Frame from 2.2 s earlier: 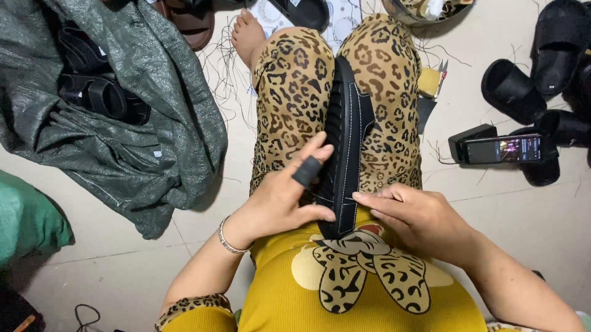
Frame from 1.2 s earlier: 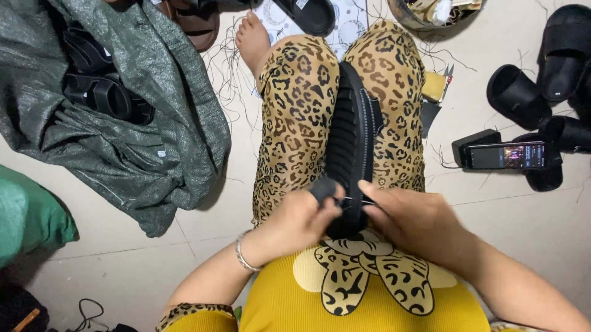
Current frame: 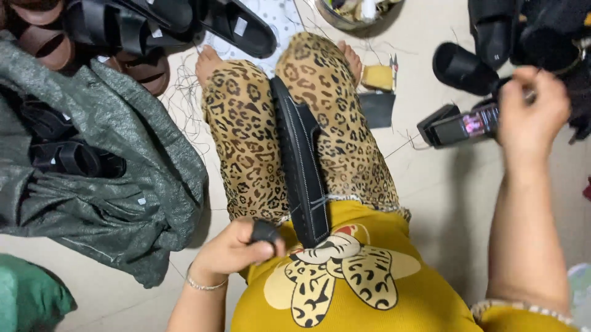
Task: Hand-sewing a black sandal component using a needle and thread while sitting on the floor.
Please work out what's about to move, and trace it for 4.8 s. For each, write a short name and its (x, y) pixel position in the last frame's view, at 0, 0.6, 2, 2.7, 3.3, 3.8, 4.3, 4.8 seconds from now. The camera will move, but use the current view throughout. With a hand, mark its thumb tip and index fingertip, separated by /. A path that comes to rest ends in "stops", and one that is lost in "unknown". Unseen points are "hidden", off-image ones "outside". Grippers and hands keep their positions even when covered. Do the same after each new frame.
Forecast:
black sandal with white stitching: (302, 162) (302, 162) (300, 150) (300, 151) (301, 156) stops
sewing awl with metal needle: (529, 95) hidden (322, 191) (329, 190) (399, 192) (375, 195) (365, 194) (359, 200)
thin sewing thread: (319, 201) hidden hidden (292, 192) (282, 185) (296, 192) (291, 196) (311, 194)
left hand: (279, 240)/(279, 248) (164, 111)/(192, 114) (313, 213)/(287, 144) (287, 201)/(294, 194) (235, 174)/(227, 157) (238, 185)/(228, 173) (136, 148)/(148, 152) unknown
right hand: (503, 85)/(504, 77) (352, 177)/(366, 197) (346, 208)/(325, 188) (317, 196)/(316, 175) (375, 211)/(373, 224) (348, 221)/(344, 202) (341, 207)/(337, 192) (332, 215)/(329, 196)

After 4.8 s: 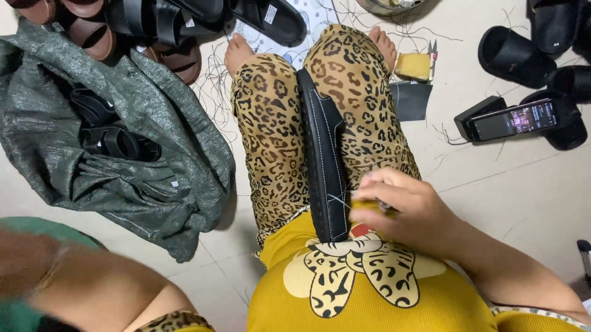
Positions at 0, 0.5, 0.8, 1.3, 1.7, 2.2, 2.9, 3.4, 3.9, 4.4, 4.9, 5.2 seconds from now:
sewing awl with metal needle: (383, 207) (389, 207) (404, 200) (393, 201) hidden hidden (393, 187) (381, 186) (368, 184) (363, 189) (353, 184) (346, 187)
thin sewing thread: (334, 198) (292, 177) (351, 204) (354, 204) (361, 195) (347, 191) (342, 195) (327, 187) (316, 189) (316, 189) (313, 197) (321, 197)
right hand: (354, 220)/(352, 201) (362, 211)/(359, 212) (383, 223)/(372, 208) (367, 212)/(359, 213) (373, 215)/(372, 213) (355, 184)/(354, 188) (388, 189)/(374, 175) (392, 165)/(382, 190) (380, 206)/(354, 186) (372, 201)/(354, 192) (344, 194)/(341, 171) (343, 194)/(340, 173)

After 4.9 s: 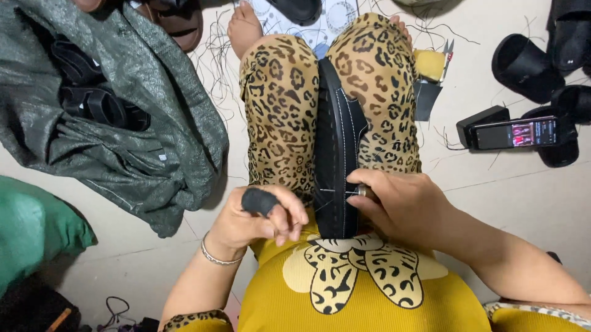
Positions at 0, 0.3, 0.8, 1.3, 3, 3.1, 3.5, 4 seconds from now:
sewing awl with metal needle: (362, 191) (355, 193) (362, 192) (426, 194) hidden hidden (372, 196) (452, 139)
thin sewing thread: (323, 205) (329, 203) (324, 202) (333, 194) (350, 187) (348, 190) (321, 173) (332, 182)
left hand: (292, 224)/(303, 210) (322, 212)/(326, 211) (306, 203)/(313, 193) (243, 176)/(241, 174) (302, 195)/(292, 190) (303, 209)/(263, 216) (305, 132)/(318, 110) (190, 85)/(203, 101)
right hand: (352, 201)/(351, 176) (351, 200)/(349, 178) (351, 199)/(349, 174) (412, 212)/(394, 187) (454, 119)/(463, 123) (549, 71)/(549, 64) (376, 210)/(362, 183) (428, 132)/(423, 126)

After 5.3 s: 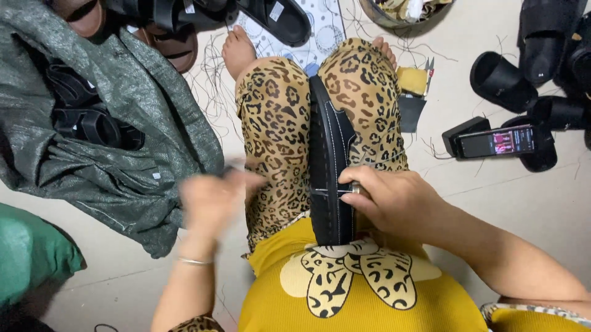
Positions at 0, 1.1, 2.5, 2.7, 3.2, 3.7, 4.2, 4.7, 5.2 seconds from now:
sewing awl with metal needle: (356, 189) (388, 183) hidden (561, 104) (513, 119) (460, 137) (368, 177) (372, 178) (361, 184)
thin sewing thread: (318, 193) (347, 189) (337, 186) (347, 190) (337, 192) (334, 185) (340, 184) (327, 186) (316, 184)
left hand: (266, 179)/(253, 164) (288, 208)/(292, 199) (297, 211)/(265, 221) (281, 224)/(285, 229) (187, 53)/(209, 43) (176, 95)/(166, 83) (271, 149)/(262, 122) (300, 185)/(296, 166) (333, 205)/(319, 131)
right hand: (346, 196)/(345, 180) (400, 194)/(375, 173) (419, 131)/(411, 142) (537, 96)/(540, 82) (380, 224)/(371, 231) (443, 138)/(443, 121) (373, 186)/(363, 165) (380, 188)/(361, 167) (374, 197)/(349, 183)

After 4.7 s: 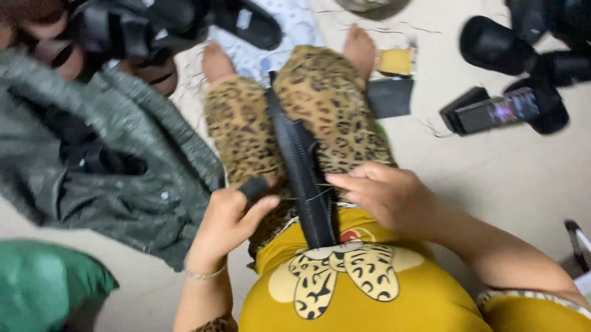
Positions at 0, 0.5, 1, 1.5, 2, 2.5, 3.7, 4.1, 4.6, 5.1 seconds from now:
sewing awl with metal needle: (340, 187) (337, 190) (314, 194) (324, 197) (332, 193) (339, 189) (320, 196) (323, 192) stops
thin sewing thread: (305, 197) (287, 200) (287, 200) (288, 205) (282, 197) (289, 200) hidden (287, 211) stops
left hand: (275, 202)/(270, 183) (306, 219)/(279, 149) (310, 214)/(281, 152) (277, 211)/(281, 201) (264, 192)/(254, 175) (310, 222)/(281, 155) (278, 231)/(280, 226) (260, 210)/(262, 201) (214, 183)/(206, 172) (283, 221)/(284, 216)
right hand: (350, 196)/(327, 178) (353, 201)/(323, 192) (329, 198)/(323, 194) (316, 206)/(308, 177) (411, 177)/(393, 157) (359, 204)/(326, 191) (315, 209)/(302, 178) (315, 203)/(301, 169) (312, 201)/(299, 165) (311, 201)/(295, 167)

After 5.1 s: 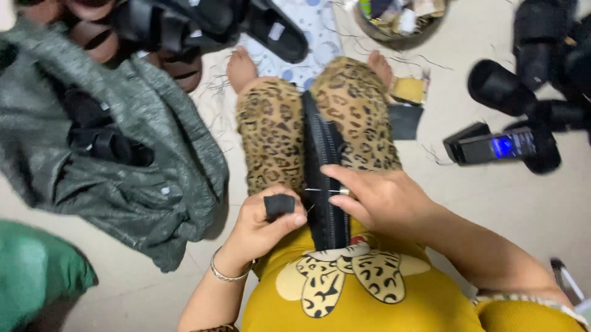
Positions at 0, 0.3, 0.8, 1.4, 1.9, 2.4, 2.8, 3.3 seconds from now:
sewing awl with metal needle: (344, 191) (340, 194) (362, 197) (389, 202) (386, 182) hidden hidden hidden
thin sewing thread: (310, 208) (312, 200) (314, 197) (349, 194) (338, 188) (340, 192) (341, 196) hidden
left hand: (306, 216)/(306, 211) (277, 209)/(287, 209) (302, 206)/(294, 187) (348, 220)/(332, 230) (333, 215)/(331, 232) (277, 189)/(279, 162) (282, 219)/(301, 219) (200, 75)/(226, 75)
right hand: (335, 200)/(324, 166) (330, 205)/(324, 172) (347, 206)/(330, 176) (374, 209)/(367, 208) (360, 187)/(354, 190) (346, 167)/(346, 182) (457, 131)/(453, 127) (381, 170)/(379, 204)

